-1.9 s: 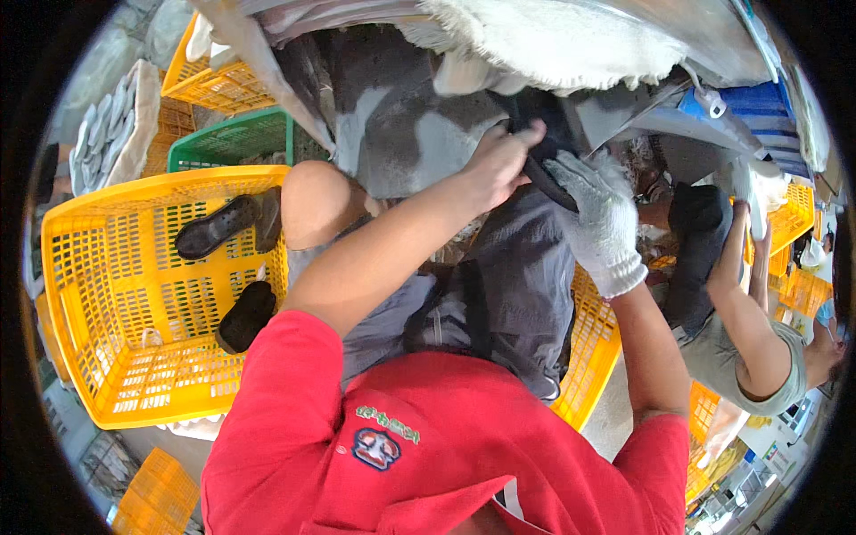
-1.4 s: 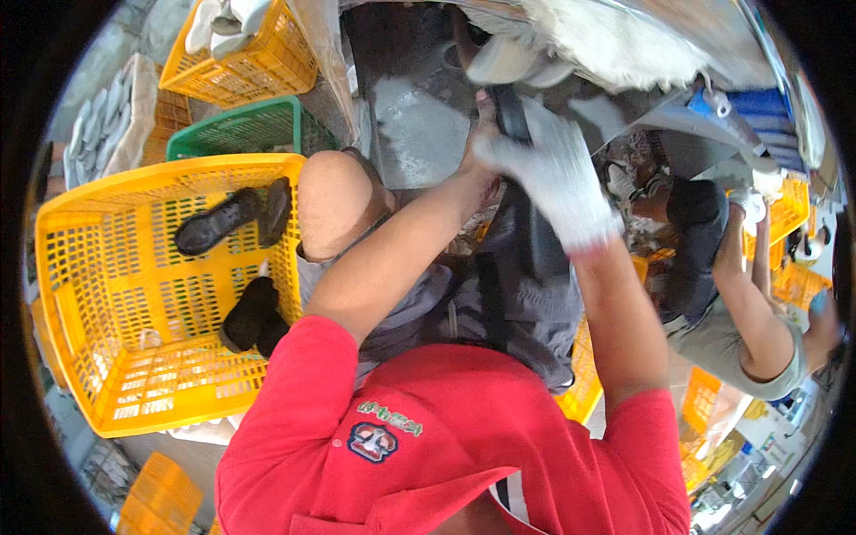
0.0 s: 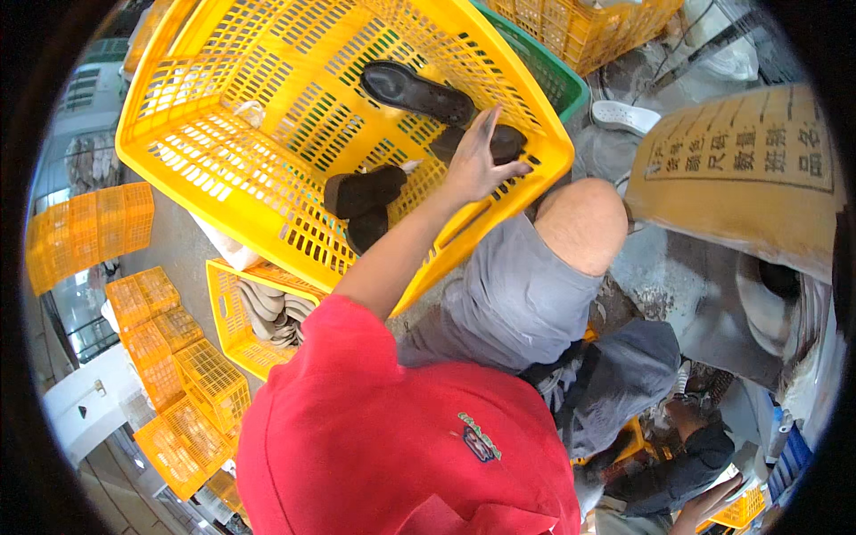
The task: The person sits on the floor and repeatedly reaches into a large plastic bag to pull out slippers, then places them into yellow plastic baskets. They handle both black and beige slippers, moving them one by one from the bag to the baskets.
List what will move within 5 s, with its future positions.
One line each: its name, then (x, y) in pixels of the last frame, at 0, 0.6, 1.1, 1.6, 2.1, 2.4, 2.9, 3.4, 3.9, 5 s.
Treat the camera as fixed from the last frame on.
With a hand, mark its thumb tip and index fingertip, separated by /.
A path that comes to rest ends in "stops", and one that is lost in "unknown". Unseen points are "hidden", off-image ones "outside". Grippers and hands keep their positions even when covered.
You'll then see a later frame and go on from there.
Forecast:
black slipper: (481, 143) (651, 408) (746, 349) (753, 366) (732, 361) (700, 345) (717, 330) (741, 330) (694, 341) hidden
black slipper: (364, 190) (364, 190) (364, 190) (364, 190) (364, 190) (364, 190) (364, 190) (364, 190) (364, 190) (668, 374)
left hand: (519, 166)/(505, 127) (654, 378)/(691, 332) (738, 273)/(724, 271) (747, 290)/(734, 284) (739, 328)/(727, 321) (708, 247)/(709, 284) (718, 249)/(732, 287) (721, 249)/(728, 255) (718, 287)/(705, 287) (683, 341)/(681, 341)
right hand: (593, 470)/(604, 465) (665, 427)/(683, 414) (730, 362)/(748, 353) (737, 385)/(758, 387) (687, 399)/(727, 378) (664, 367)/(695, 356) (696, 342)/(715, 320) (710, 321)/(730, 320) (659, 399)/(682, 374) (644, 441)/(670, 440)

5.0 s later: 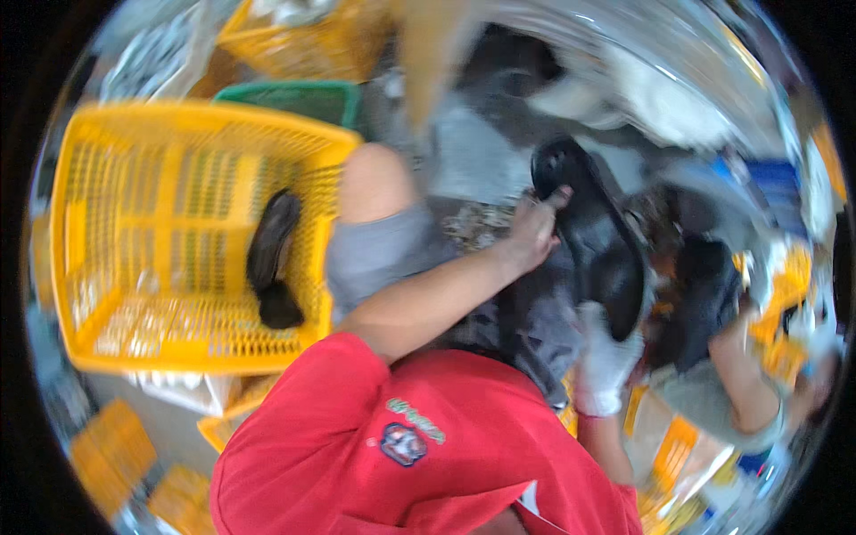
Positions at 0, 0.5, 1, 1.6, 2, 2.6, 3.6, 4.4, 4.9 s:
black slipper: (591, 234) (552, 206) (541, 168) (544, 188) (550, 188) (549, 140) (610, 270) hidden hidden
black slipper: (273, 241) (273, 241) (273, 241) (273, 241) (273, 241) (273, 241) (273, 241) (602, 242) (565, 141)
left hand: (569, 196)/(573, 199) (573, 176)/(565, 167) (579, 162)/(543, 145) (516, 102)/(561, 134) (523, 110)/(566, 136) (525, 112)/(555, 109) (438, 166)/(446, 155) (525, 224)/(496, 190) (578, 122)/(541, 116)
right hand: (596, 300)/(631, 280) (607, 160)/(610, 150) (627, 131)/(632, 129) (550, 216)/(566, 189) (535, 198)/(552, 159) (543, 146)/(566, 129) (608, 327)/(613, 310) (638, 266)/(642, 255) (624, 159)/(627, 149)

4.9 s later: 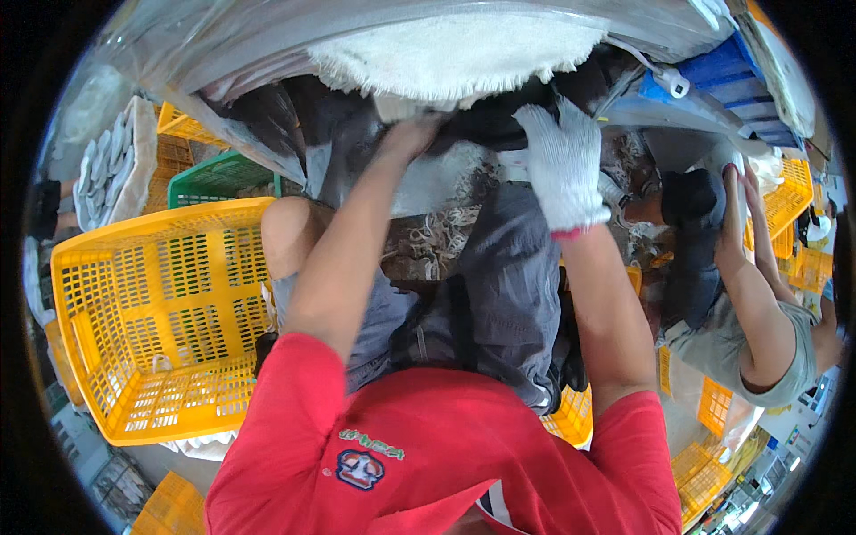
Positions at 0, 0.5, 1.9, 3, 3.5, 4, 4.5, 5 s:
black slipper: (488, 123) (525, 109) (483, 181) (553, 273) hidden hidden hidden hidden
black slipper: (265, 352) (265, 352) (265, 352) (265, 352) (229, 301) (578, 201) (551, 161) (497, 180)
left hand: (472, 104)/(444, 110) (492, 79)/(501, 94) (391, 92)/(450, 79) (274, 219)/(263, 216) (229, 304)/(223, 291) (524, 125)/(546, 129) (511, 116)/(520, 123) (500, 133)/(486, 144)
right hand: (525, 127)/(526, 114) (540, 134)/(559, 108) (414, 190)/(410, 156) (580, 303)/(592, 277) (469, 291)/(476, 248) (571, 245)/(606, 214) (541, 179)/(565, 139) (515, 127)/(519, 97)

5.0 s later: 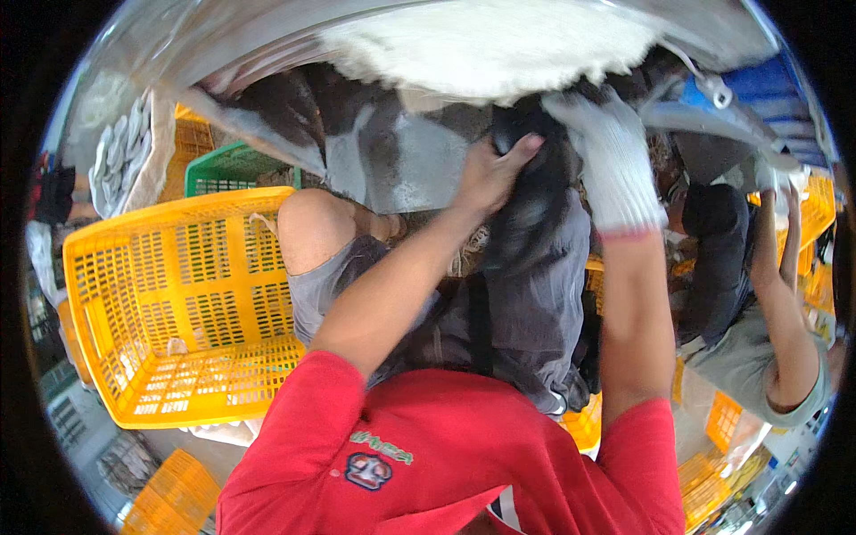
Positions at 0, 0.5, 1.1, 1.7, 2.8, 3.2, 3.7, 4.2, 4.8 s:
black slipper: (528, 181) (466, 180) (470, 178) (475, 185) hidden hidden hidden hidden hidden
large yellow plastic basket: (181, 310) (181, 310) (181, 310) (181, 310) (181, 310) (181, 310) (181, 310) (181, 310) (194, 331)
yellow plastic basket: (586, 395) (586, 395) (586, 395) (586, 395) (586, 395) (586, 395) (569, 359) (521, 480) hidden
round white buffing pad: hidden hidden hidden hidden hidden (621, 339) (567, 309) hidden hidden
left hand: (533, 131)/(517, 141) (426, 105)/(490, 114) (426, 86)/(481, 74) (419, 118)/(478, 120) (489, 249)/(481, 227) (482, 239)/(480, 221) (403, 214)/(394, 202) (392, 204)/(385, 184) (197, 405)/(198, 415)
right hand: (551, 126)/(555, 94) (470, 221)/(473, 179) (438, 229)/(440, 178) (459, 235)/(476, 196) unknown

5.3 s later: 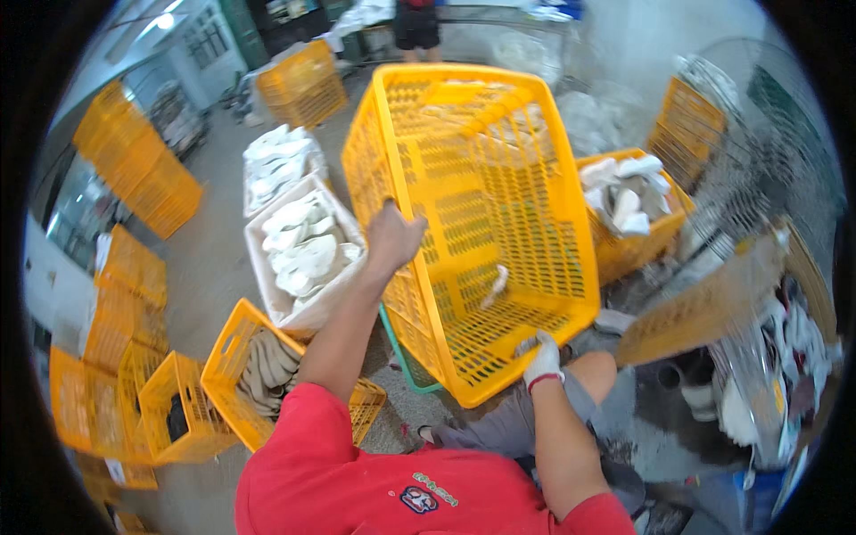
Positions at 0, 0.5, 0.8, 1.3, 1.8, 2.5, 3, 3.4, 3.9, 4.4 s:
large yellow plastic basket: (475, 234) (479, 172) outside hidden outside outside stops
yellow basket of beige slippers: (278, 381) (278, 381) (278, 381) (278, 381) (278, 381) (278, 381) (295, 398) (320, 423) (268, 437) (338, 323)
left hand: (406, 217)/(395, 204) (159, 235)/(137, 205) unknown
right hand: (533, 337)/(528, 341) (789, 314)/(786, 305) unknown

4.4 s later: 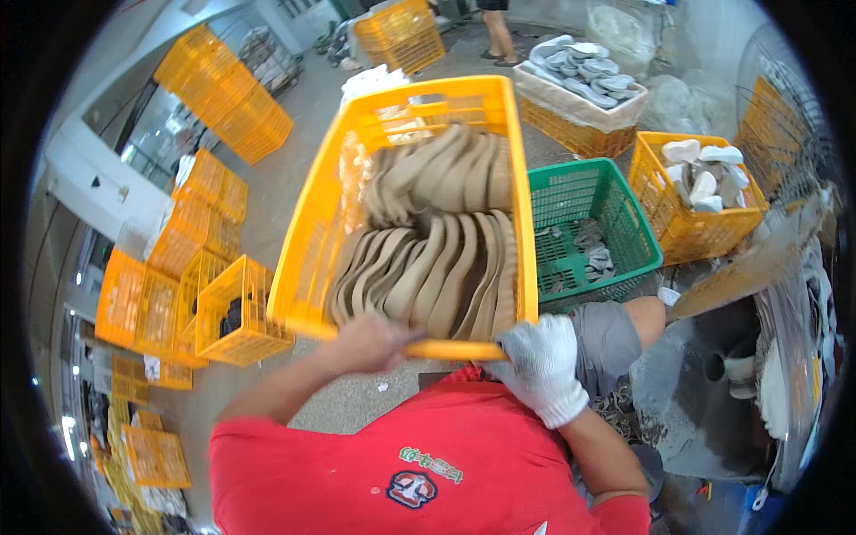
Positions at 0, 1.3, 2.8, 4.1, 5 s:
yellow basket of beige slippers: (415, 221) (560, 176) stops
beige slipper: hidden (557, 124) (654, 445) (695, 407) (683, 417)
left hand: (411, 358)/(419, 331) (569, 155)/(553, 141) (629, 426)/(629, 416) (685, 390)/(691, 360) (686, 416)/(670, 399)
right hand: (490, 367)/(506, 356) (633, 463)/(633, 463) (650, 464)/(647, 444) (729, 435)/(727, 432) (725, 438)/(730, 435)

